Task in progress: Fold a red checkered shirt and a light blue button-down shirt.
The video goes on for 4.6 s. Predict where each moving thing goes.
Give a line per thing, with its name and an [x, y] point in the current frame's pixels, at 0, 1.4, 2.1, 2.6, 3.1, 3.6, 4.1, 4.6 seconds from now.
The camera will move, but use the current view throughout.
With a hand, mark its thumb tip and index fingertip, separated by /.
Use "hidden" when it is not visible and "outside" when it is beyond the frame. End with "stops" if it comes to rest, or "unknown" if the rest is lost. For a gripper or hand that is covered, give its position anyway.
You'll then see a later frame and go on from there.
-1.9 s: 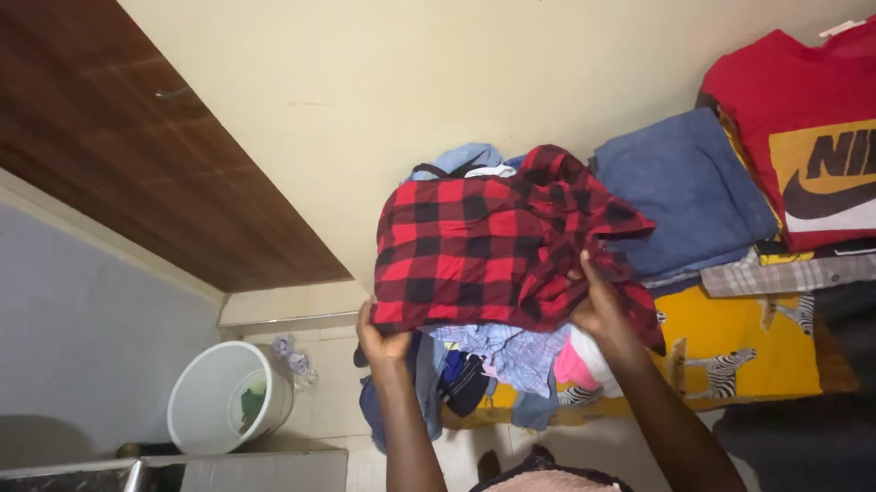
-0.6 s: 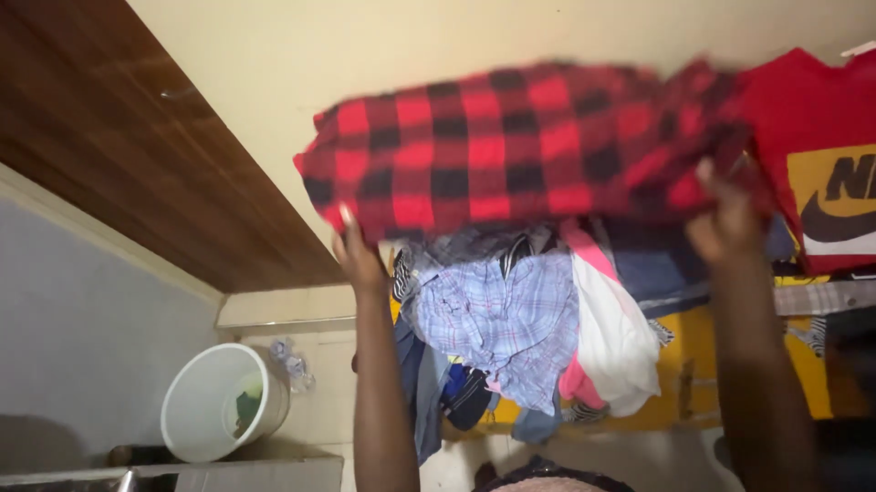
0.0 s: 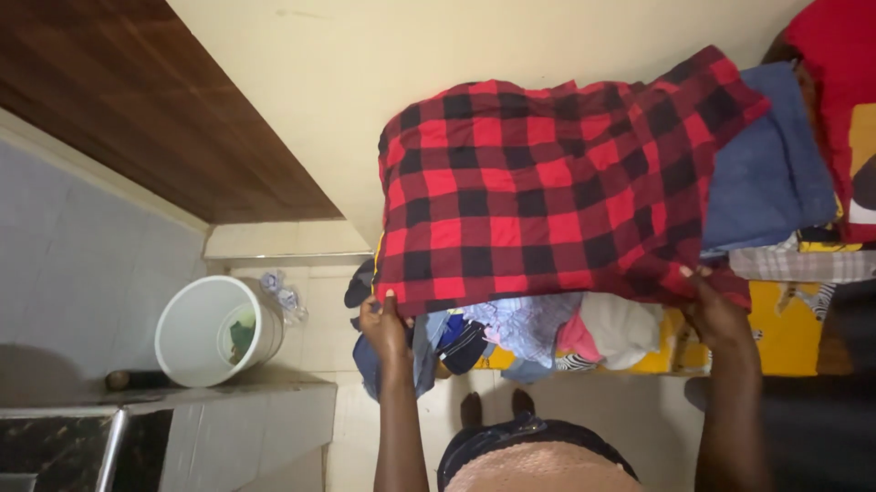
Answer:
red and black checkered shirt: [547, 194] [570, 152] [564, 154] [552, 163] [551, 161] [555, 164] [560, 168] [566, 148]
left hand: [391, 292]/[384, 293] [578, 225]/[582, 217] [554, 268]/[563, 266] [443, 245]/[452, 228] [393, 199]/[404, 187] [403, 208]/[393, 179] [407, 243]/[394, 214] [423, 229]/[413, 225]
right hand: [686, 273]/[681, 261] [665, 201]/[679, 198] [625, 215]/[588, 203] [637, 206]/[614, 218] [647, 197]/[644, 192] [646, 195]/[644, 177] [644, 202]/[644, 193] [529, 193]/[527, 180]

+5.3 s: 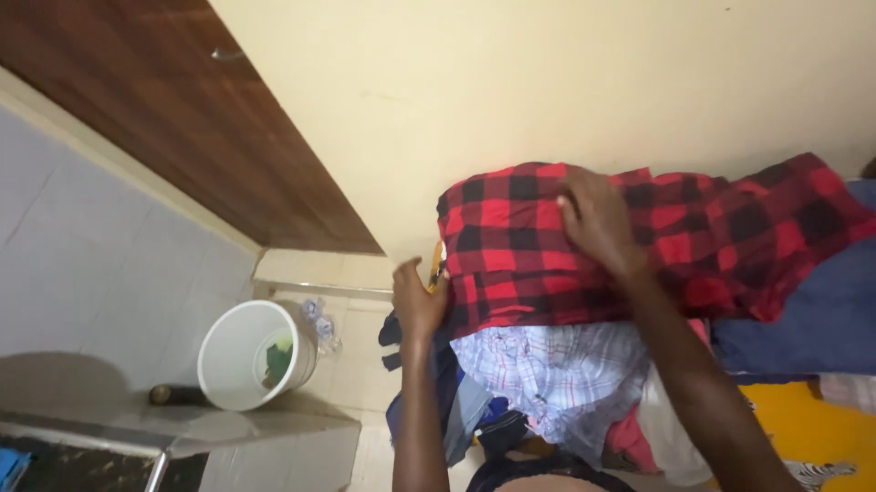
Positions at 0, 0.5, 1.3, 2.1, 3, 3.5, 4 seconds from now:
red and black checkered shirt: [637, 246] [625, 253] [617, 256] [634, 258] [641, 243] [628, 252] [627, 255]
left hand: [445, 273]/[417, 259] [565, 208]/[581, 166] [539, 237]/[564, 223] [644, 148]/[650, 159] [623, 191]/[606, 192] [627, 210]/[631, 205] [585, 214]/[595, 203]
right hand: [559, 202]/[563, 185] [578, 192]/[582, 180] [624, 203]/[642, 196] [676, 149]/[662, 155] [732, 80]/[738, 60] [735, 158]/[719, 168] [674, 220]/[702, 190]

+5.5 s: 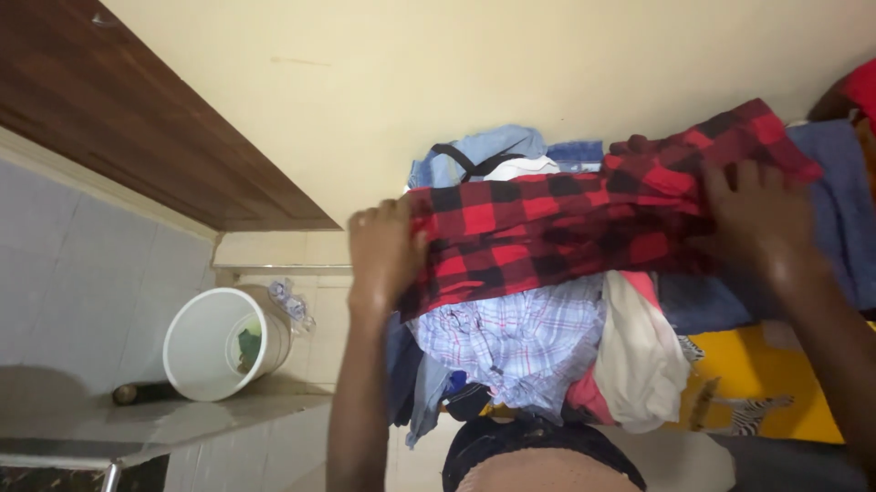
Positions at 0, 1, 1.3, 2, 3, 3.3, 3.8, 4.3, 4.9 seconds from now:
red and black checkered shirt: [589, 225] [592, 219] [590, 214] [593, 216] [600, 221] [604, 216] [600, 229] [594, 213] [595, 213]
left hand: [422, 237]/[410, 204] [539, 207]/[536, 195] [454, 189]/[446, 172] [426, 226]/[391, 200] [398, 224]/[393, 224] [392, 246]/[385, 241] [391, 219]/[395, 214] [391, 242]/[418, 236] [405, 249]/[414, 260]
right hand: [689, 244]/[712, 167] [590, 186]/[571, 150] [603, 180]/[591, 153] [610, 165]/[605, 158] [618, 164]/[602, 150] [639, 150]/[630, 145] [519, 205]/[515, 195] [455, 246]/[448, 209] [454, 305]/[417, 263]

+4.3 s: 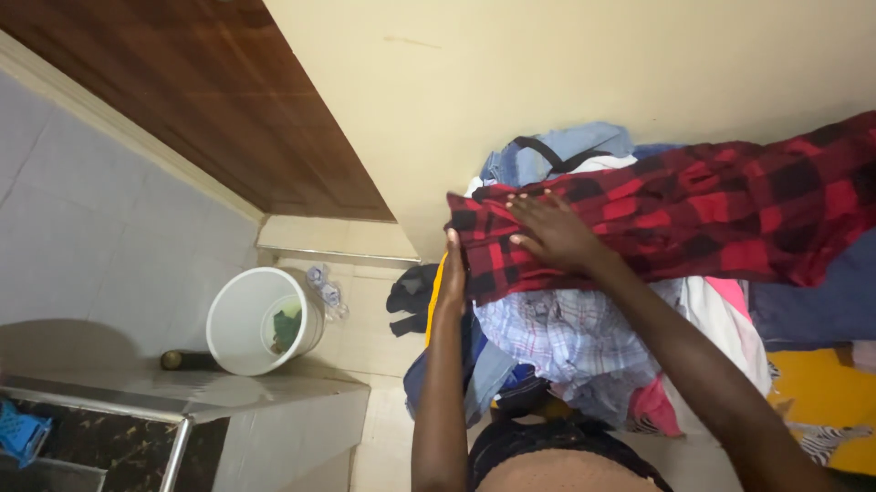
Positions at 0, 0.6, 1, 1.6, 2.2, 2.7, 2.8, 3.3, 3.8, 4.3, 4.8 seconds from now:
red and black checkered shirt: [664, 219] [665, 219] [654, 222] [664, 219] [602, 225] [551, 233] [575, 229] [629, 219] [593, 244] [636, 197] [612, 215]
left hand: [449, 231]/[472, 228] [457, 240]/[462, 252] [507, 305]/[525, 294] [535, 246]/[524, 216] [471, 260]/[480, 233] [485, 284]/[482, 267] [537, 272]/[534, 248] [624, 233]/[596, 200] [506, 236]/[507, 254] [649, 197]/[654, 161] [621, 314]/[662, 279]
right hand: [514, 241]/[509, 204] [510, 299]/[477, 253] [521, 274]/[497, 234] [503, 225]/[506, 184] [449, 262]/[448, 208] [457, 277]/[469, 243] [497, 267]/[504, 241] [685, 220]/[646, 187] [716, 211]/[699, 202] [733, 240]/[685, 219] [727, 245]/[698, 234]

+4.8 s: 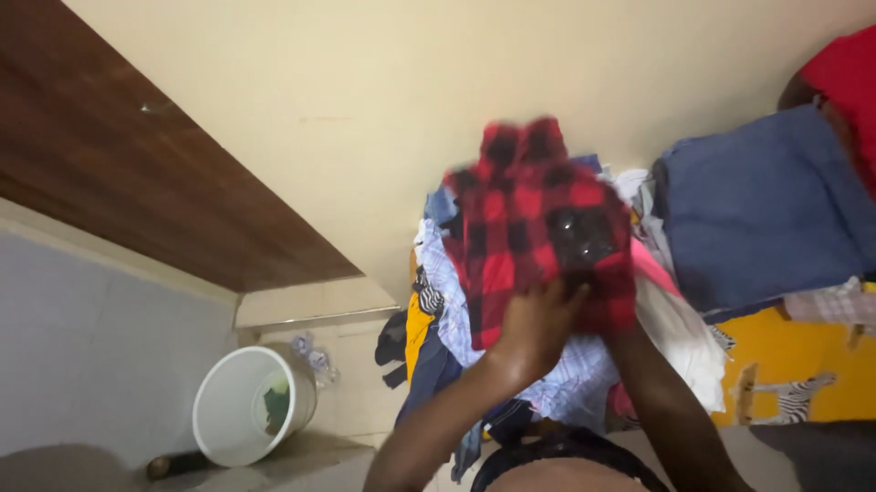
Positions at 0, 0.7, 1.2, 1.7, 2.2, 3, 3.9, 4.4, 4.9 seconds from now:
red and black checkered shirt: [541, 239] [542, 266] [544, 264] [538, 267] [533, 264] [539, 277] [528, 271] [539, 279] [700, 246]
left hand: [563, 330]/[590, 290] [471, 252]/[456, 246] [462, 250]/[467, 242] [504, 198]/[489, 198] [506, 195]/[485, 190] [454, 195]/[462, 191] [483, 293]/[456, 295] [476, 304]/[493, 291] [604, 229]/[611, 214]
right hand: [651, 244]/[626, 239] [655, 254]/[649, 256] [615, 242]/[613, 235] [560, 182]/[576, 178] [564, 174]/[560, 171] [593, 187]/[583, 176] [581, 276]/[569, 276] [588, 284]/[568, 274] [740, 264]/[718, 225]

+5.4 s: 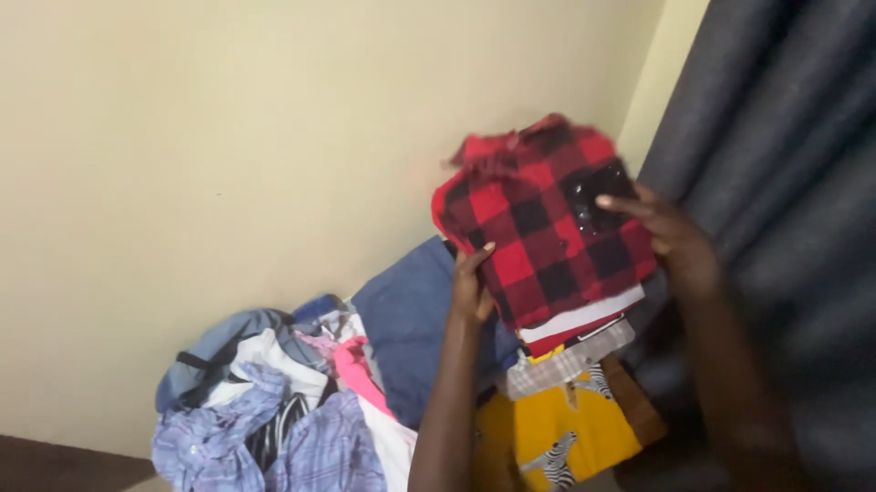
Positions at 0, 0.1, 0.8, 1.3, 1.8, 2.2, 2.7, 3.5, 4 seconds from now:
red and black checkered shirt: [547, 225] [564, 225] [591, 210] [579, 190] [607, 205] [607, 205] hidden hidden hidden
light blue plaid button-down shirt: [267, 444] [267, 444] [267, 444] [267, 444] [267, 444] [267, 444] [332, 407] [249, 416] [273, 425]
left hand: [492, 247]/[485, 220] [503, 233]/[503, 214] [535, 199]/[513, 173] [545, 161]/[533, 140] [537, 185]/[520, 155] [393, 290]/[379, 279] [323, 397]/[293, 387] [202, 393]/[219, 392] [251, 422]/[227, 402]
right hand: [602, 201]/[588, 189] [610, 199]/[594, 193] [603, 159]/[613, 129] [541, 157]/[540, 126] [546, 164]/[548, 130] [413, 305]/[405, 283] [364, 371]/[386, 366] [355, 253]/[361, 253] [372, 386]/[382, 351]

